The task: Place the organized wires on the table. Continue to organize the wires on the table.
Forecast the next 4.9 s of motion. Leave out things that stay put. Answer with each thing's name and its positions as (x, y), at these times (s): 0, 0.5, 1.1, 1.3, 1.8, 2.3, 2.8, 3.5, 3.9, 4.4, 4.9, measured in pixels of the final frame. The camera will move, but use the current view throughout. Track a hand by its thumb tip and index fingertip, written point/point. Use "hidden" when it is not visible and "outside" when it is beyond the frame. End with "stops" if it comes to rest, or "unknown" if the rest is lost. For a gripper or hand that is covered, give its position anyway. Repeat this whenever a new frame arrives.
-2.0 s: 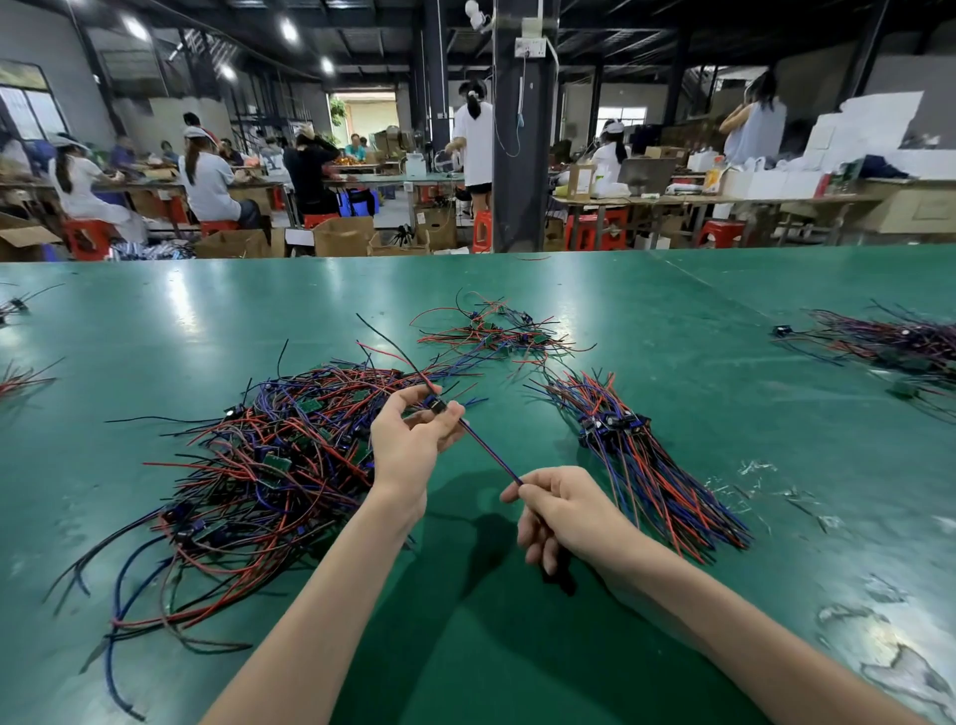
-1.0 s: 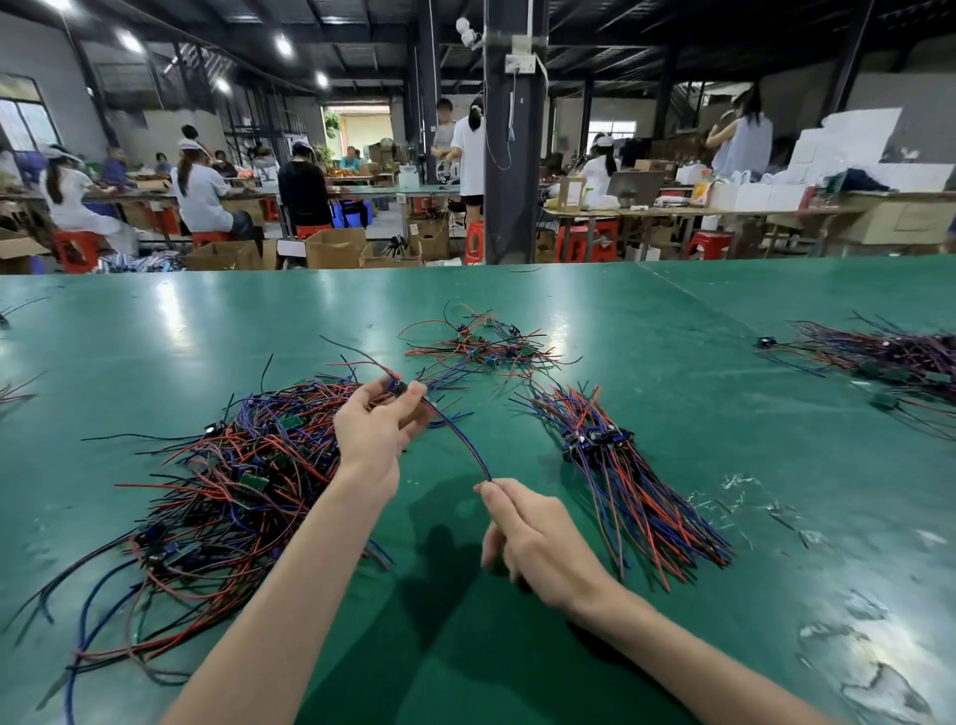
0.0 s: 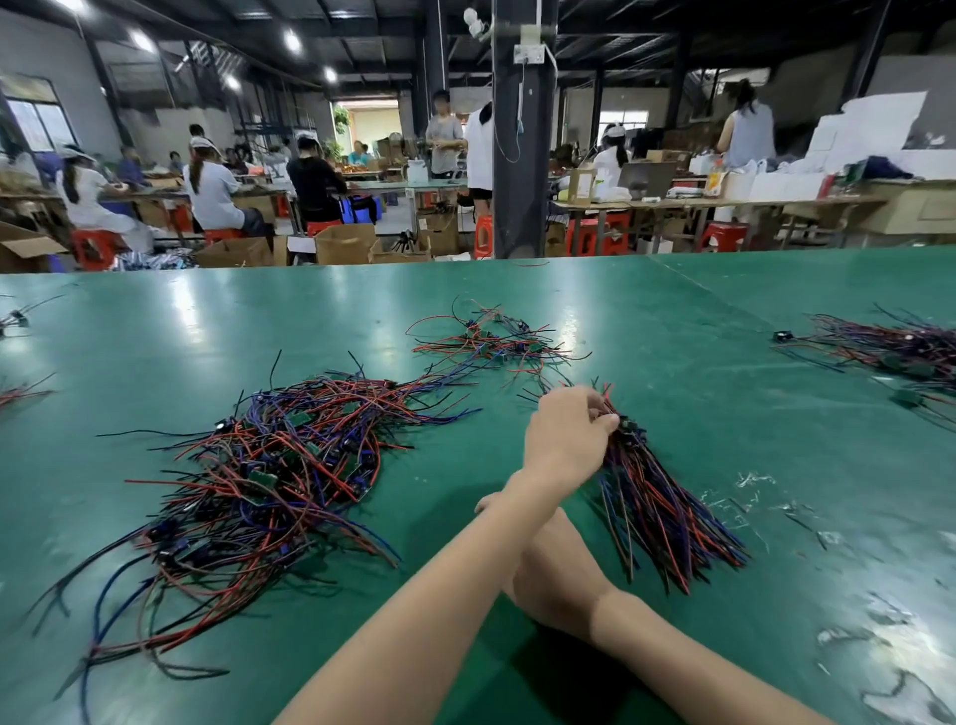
small circuit board with red, black and blue wires: hidden hidden (312, 347) (327, 325) (489, 459) (494, 482) (496, 492) (505, 511) (502, 515) (510, 529) (504, 531)
left hand: (614, 418)/(603, 410) (318, 407)/(329, 392) (329, 345)/(324, 338) (338, 297)/(330, 286) (485, 432)/(493, 425) (495, 455)/(497, 446) (498, 455)/(495, 449) (511, 470)/(511, 469) (512, 462)/(509, 470) (488, 449)/(484, 455) (457, 425)/(454, 437)
right hand: (498, 534)/(489, 508) (474, 517)/(470, 500) (474, 518)/(468, 502) (479, 515)/(472, 507) (507, 464)/(494, 479) (502, 485)/(493, 488) (503, 513)/(498, 507) (495, 495)/(502, 509) (494, 497)/(497, 512) (496, 513)/(511, 527) (492, 513)/(507, 530)

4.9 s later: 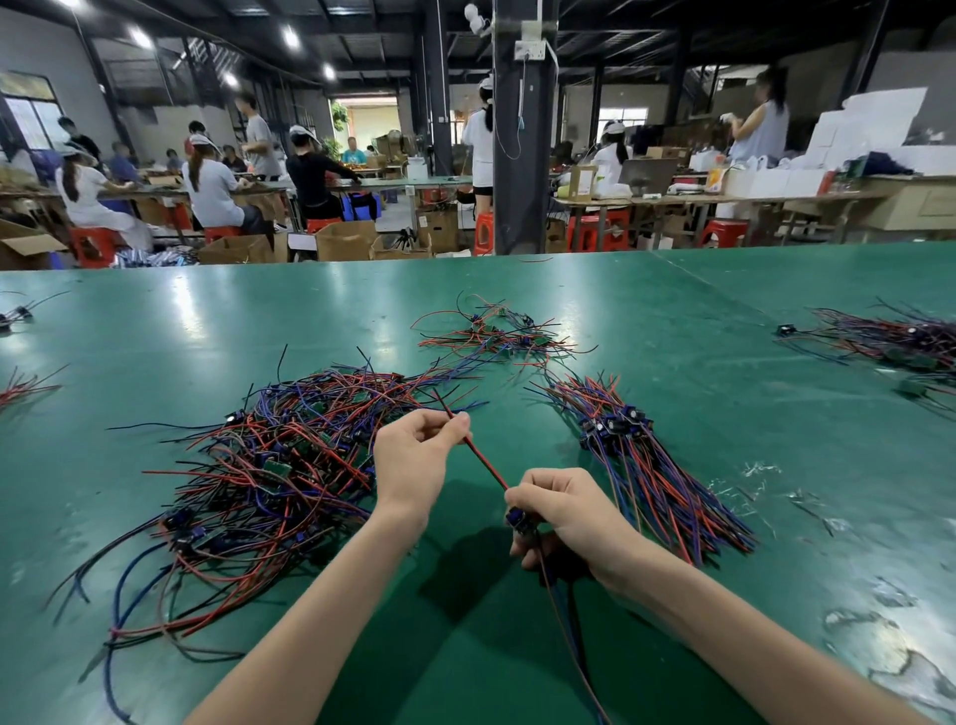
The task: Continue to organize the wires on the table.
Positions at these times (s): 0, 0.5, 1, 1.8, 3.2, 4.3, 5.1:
small circuit board with red, black and blue wires: (517, 517) (515, 517) (517, 519) (510, 523) (527, 476) (510, 451) (498, 446)
left hand: (468, 415)/(466, 425) (455, 416)/(457, 427) (432, 402)/(442, 414) (424, 401)/(438, 422) (524, 456)/(526, 432) (525, 467)/(523, 427) (519, 467)/(516, 430)
right hand: (505, 500)/(521, 516) (503, 499)/(519, 517) (504, 502)/(517, 520) (496, 506)/(509, 524) (527, 465)/(511, 475) (510, 500)/(501, 498) (506, 500)/(505, 512)

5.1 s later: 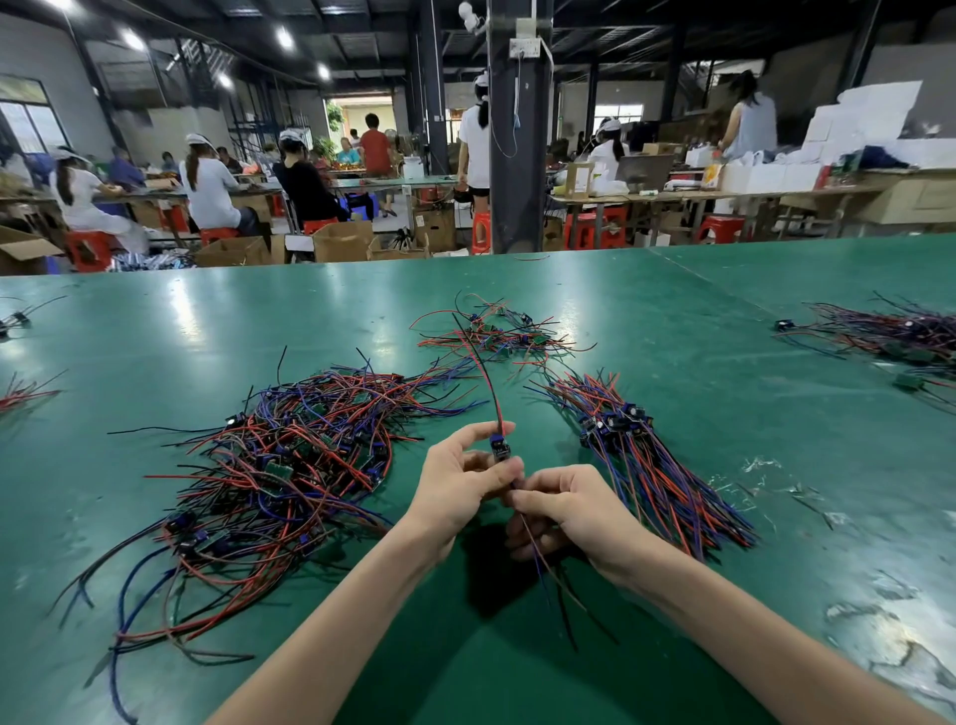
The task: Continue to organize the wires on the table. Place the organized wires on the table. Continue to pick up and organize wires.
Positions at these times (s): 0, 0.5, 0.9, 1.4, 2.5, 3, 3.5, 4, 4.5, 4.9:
small circuit board with red, black and blue wires: (499, 445) (463, 423) (433, 413) (422, 413) (551, 351) (643, 420) hidden hidden hidden hidden
small circuit board with dark and blue wires: hidden hidden hidden hidden hidden hidden hidden (304, 328) (435, 355) (480, 424)
left hand: (521, 466)/(518, 429) (483, 435)/(471, 405) (453, 421)/(439, 400) (443, 419)/(426, 403) (579, 363)/(569, 360) (643, 418)/(605, 415) (372, 387)/(369, 375) (306, 329)/(304, 333) (380, 312)/(387, 318) (444, 370)/(448, 378)
right hand: (508, 500)/(507, 511) (492, 508)/(499, 517) (485, 508)/(492, 522) (495, 495)/(476, 503) (506, 502)/(498, 524) (504, 519)/(496, 519) (503, 500)/(493, 504) (501, 497)/(493, 499) (511, 479)/(500, 479) (507, 460)/(499, 437)

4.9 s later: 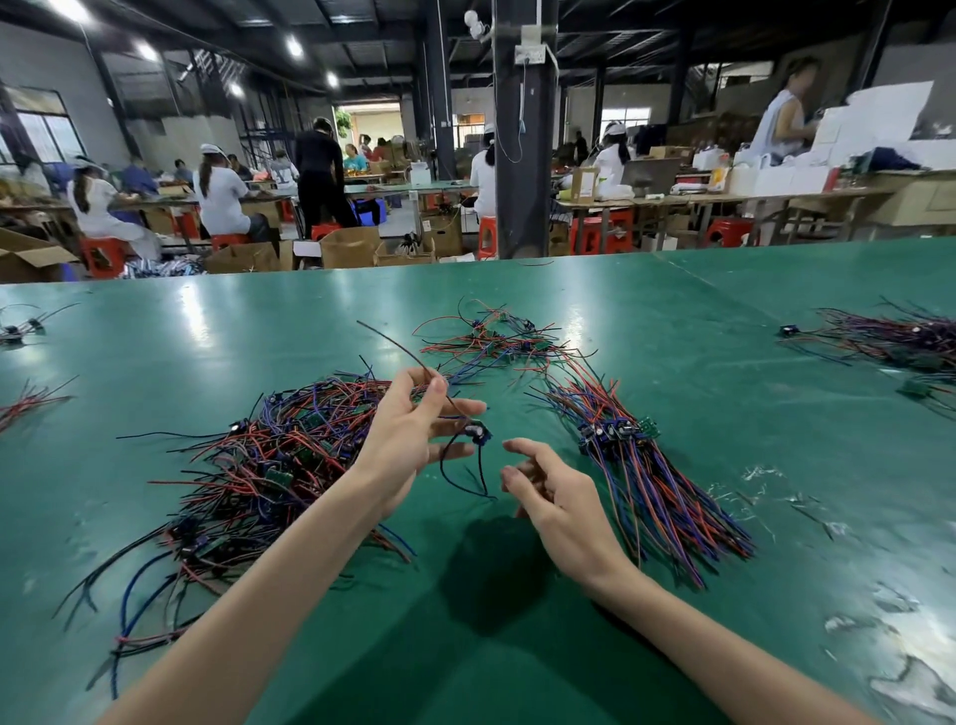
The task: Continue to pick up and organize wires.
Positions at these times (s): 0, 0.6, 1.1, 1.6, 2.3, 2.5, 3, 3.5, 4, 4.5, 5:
small circuit board with dark and blue wires: (476, 432) (528, 440) (518, 397) hidden hidden hidden hidden hidden hidden hidden hidden
small circuit board with red, black and blue wires: hidden hidden hidden hidden hidden (350, 389) (369, 273) (459, 396) (514, 471) (506, 494) (506, 498)
left hand: (441, 378)/(444, 386) (505, 458)/(522, 446) (489, 421)/(490, 433) (410, 324)/(416, 331) (348, 411)/(341, 415) (342, 383)/(345, 391) (357, 284)/(358, 283) (463, 417)/(466, 413) (527, 499)/(530, 509) (510, 475)/(519, 487) (497, 468)/(492, 459)
right hand: (502, 468)/(496, 445) (518, 453)/(511, 460) (527, 451)/(518, 474) (508, 477)/(510, 498) (503, 487)/(507, 506) (503, 487)/(507, 506) (509, 478)/(507, 498) (554, 437)/(540, 423) (523, 460)/(508, 461) (501, 502)/(506, 488) (501, 503)/(512, 486)

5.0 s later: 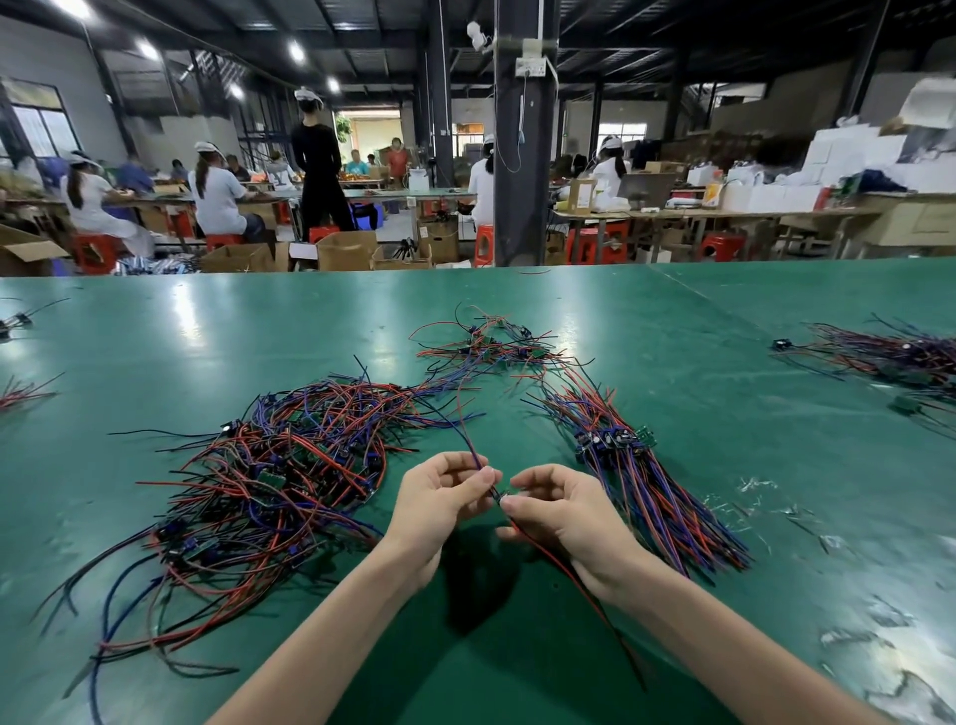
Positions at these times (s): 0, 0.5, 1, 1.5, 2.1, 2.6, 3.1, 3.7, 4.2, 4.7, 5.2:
small circuit board with red, black and blue wires: (502, 505) (520, 520) (526, 530) (520, 542) (522, 541) (519, 548) (515, 554) (517, 546) (518, 556) (588, 451) (637, 428)
left hand: (493, 475)/(488, 466) (510, 482)/(501, 476) (516, 480)/(505, 478) (472, 452)/(462, 456) (434, 418)/(443, 444) (433, 421)/(438, 438) (436, 418)/(444, 434) (469, 443)/(481, 460) (431, 420)/(422, 448) (412, 408)/(426, 431) (440, 436)/(454, 451)
right hand: (497, 510)/(508, 494) (500, 505)/(504, 513) (499, 505)/(516, 516) (499, 524)/(518, 535) (503, 520)/(518, 536) (499, 525)/(517, 542) (492, 532)/(511, 544) (494, 520)/(513, 537) (486, 535)/(498, 546) (561, 426)/(563, 436) (611, 410)/(617, 415)

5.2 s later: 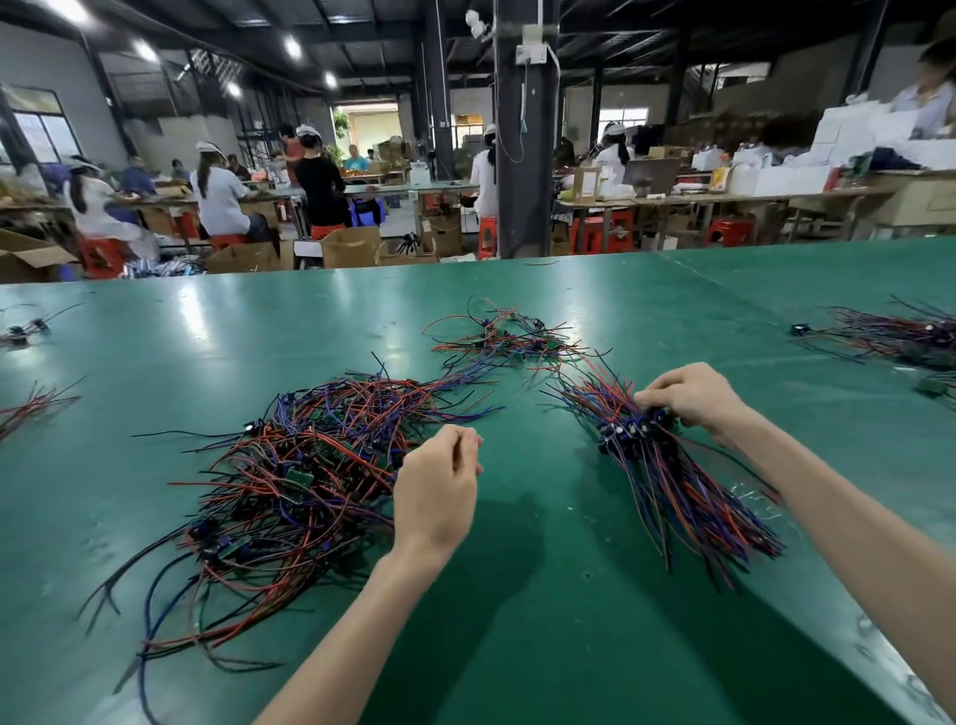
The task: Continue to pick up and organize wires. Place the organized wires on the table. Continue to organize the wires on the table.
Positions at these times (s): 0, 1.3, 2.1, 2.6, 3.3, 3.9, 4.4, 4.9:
small circuit board with red, black and blue wires: hidden hidden hidden (297, 407) (167, 349) (462, 408) (514, 469) (517, 478)
left hand: (465, 430)/(479, 445) (306, 393)/(304, 406) (334, 392)/(329, 353) (303, 408)/(300, 393) (176, 336)/(149, 342) (469, 385)/(467, 384) (510, 458)/(522, 453) (518, 447)/(521, 458)
right hand: (632, 399)/(638, 404) (558, 465)/(556, 469) (559, 463)/(554, 468) (558, 465)/(554, 470) (564, 461)/(557, 468) (547, 454)/(542, 467) (530, 471)/(532, 480) (520, 498)/(534, 490)

